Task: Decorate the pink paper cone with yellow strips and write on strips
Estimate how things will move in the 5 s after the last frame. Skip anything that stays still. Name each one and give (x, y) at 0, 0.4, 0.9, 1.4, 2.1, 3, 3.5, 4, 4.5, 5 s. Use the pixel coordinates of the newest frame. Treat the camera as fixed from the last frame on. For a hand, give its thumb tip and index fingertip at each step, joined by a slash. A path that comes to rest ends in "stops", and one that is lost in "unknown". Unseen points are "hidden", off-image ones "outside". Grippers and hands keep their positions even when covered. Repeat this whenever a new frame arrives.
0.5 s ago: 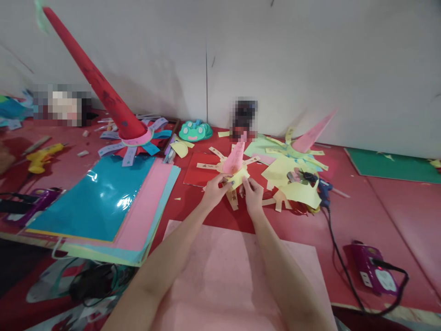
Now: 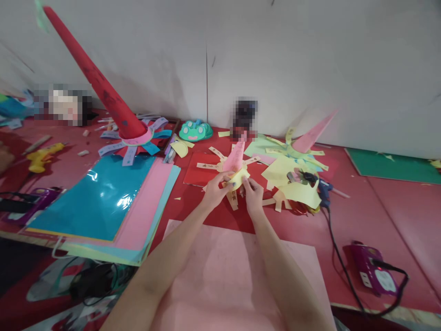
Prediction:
yellow paper band: (238, 178) (238, 178) (237, 179) (237, 177) (237, 176) (232, 174) (229, 179) (230, 174) (232, 175) (237, 172)
left hand: (234, 184)/(234, 174) (236, 186)/(235, 172) (234, 186)/(237, 173) (235, 181)/(234, 181) (235, 184)/(232, 184) (229, 183)/(231, 183) (226, 182)/(229, 180) (226, 181)/(228, 180) (232, 182)/(231, 182) (230, 178)/(228, 174)
right hand: (244, 177)/(244, 190) (246, 177)/(245, 190) (245, 177)/(245, 189) (244, 177)/(244, 190) (241, 179)/(242, 193) (245, 180)/(244, 185) (248, 177)/(241, 179) (239, 184)/(238, 187) (242, 182)/(241, 182) (246, 180)/(248, 185)

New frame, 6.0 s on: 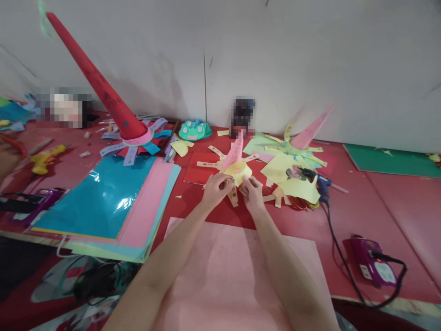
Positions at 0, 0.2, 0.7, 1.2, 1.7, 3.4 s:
yellow paper sheet with cutout: (291, 178) (291, 178) (291, 178) (291, 178) (291, 178) (297, 162)
right hand: (244, 177)/(248, 185) (243, 177)/(247, 185) (241, 177)/(243, 184) (241, 177)/(245, 185) (241, 177)/(244, 185) (311, 153)/(314, 164)

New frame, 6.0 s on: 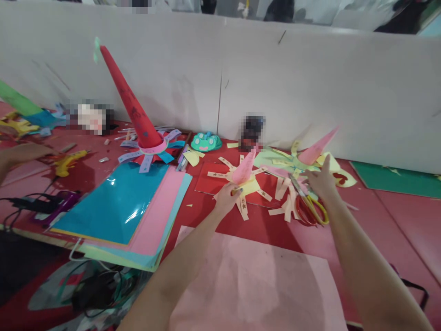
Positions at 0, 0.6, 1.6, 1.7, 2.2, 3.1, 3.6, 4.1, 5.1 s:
left hand: (240, 189)/(240, 191) (241, 186)/(240, 190) (245, 190)/(245, 192) (245, 191)/(245, 192) (244, 188)/(243, 190) (248, 193)/(247, 195) (248, 196)/(248, 192) (239, 184)/(238, 177) (242, 185)/(241, 187)
right hand: (303, 171)/(320, 158) (263, 196)/(258, 195) (261, 197)/(255, 196) (260, 197)/(255, 197) (259, 196)/(254, 195) (255, 198)/(252, 203) (254, 199)/(255, 208) (251, 188)/(249, 198) (253, 188)/(249, 198)

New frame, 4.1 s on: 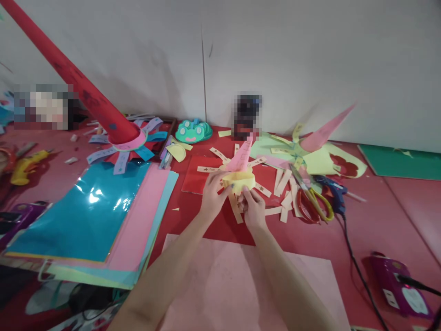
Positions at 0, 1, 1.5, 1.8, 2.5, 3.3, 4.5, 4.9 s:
yellow paper band: (239, 180) (238, 181) (240, 180) (251, 183) (242, 179) stops
left hand: (231, 183)/(230, 175) (235, 185)/(233, 187) (234, 184)/(234, 191) (225, 180)/(223, 183) (235, 187)/(235, 187) (238, 191)/(238, 188) (236, 188)/(236, 189) (234, 187)/(235, 188)
right hand: (245, 187)/(244, 198) (247, 188)/(243, 198) (247, 187)/(245, 195) (253, 185)/(252, 194) (250, 188)/(247, 194) (246, 189)/(248, 192) (245, 189)/(244, 192) (240, 190)/(240, 195)

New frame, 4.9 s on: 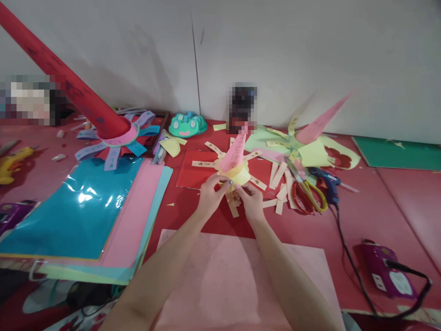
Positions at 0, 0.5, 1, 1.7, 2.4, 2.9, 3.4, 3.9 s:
right hand: (236, 185)/(236, 190) (236, 184)/(236, 191) (239, 183)/(238, 190) (249, 180)/(244, 188) (245, 180)/(242, 184) (243, 181)/(241, 187) (246, 187)/(241, 183) (246, 187)/(237, 187)

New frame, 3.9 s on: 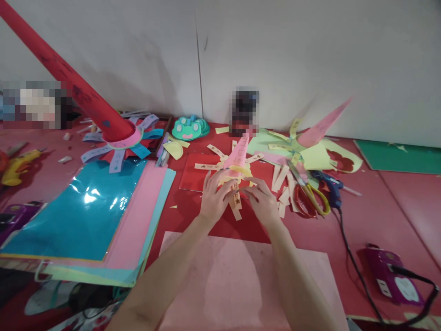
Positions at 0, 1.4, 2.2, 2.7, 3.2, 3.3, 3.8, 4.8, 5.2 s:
left hand: (235, 188)/(235, 182) (224, 180)/(228, 179) (217, 158)/(219, 158) (230, 172)/(230, 172) (228, 173)/(228, 175) (228, 173)/(228, 175) (231, 172)/(228, 176) (229, 174)/(228, 176) (221, 162)/(218, 162)
right hand: (249, 190)/(240, 190) (238, 171)/(235, 173) (236, 173)/(233, 176) (235, 175)/(233, 178) (241, 174)/(239, 174) (243, 174)/(241, 174) (243, 173)/(240, 173) (241, 174)/(238, 175) (239, 174)/(236, 175)

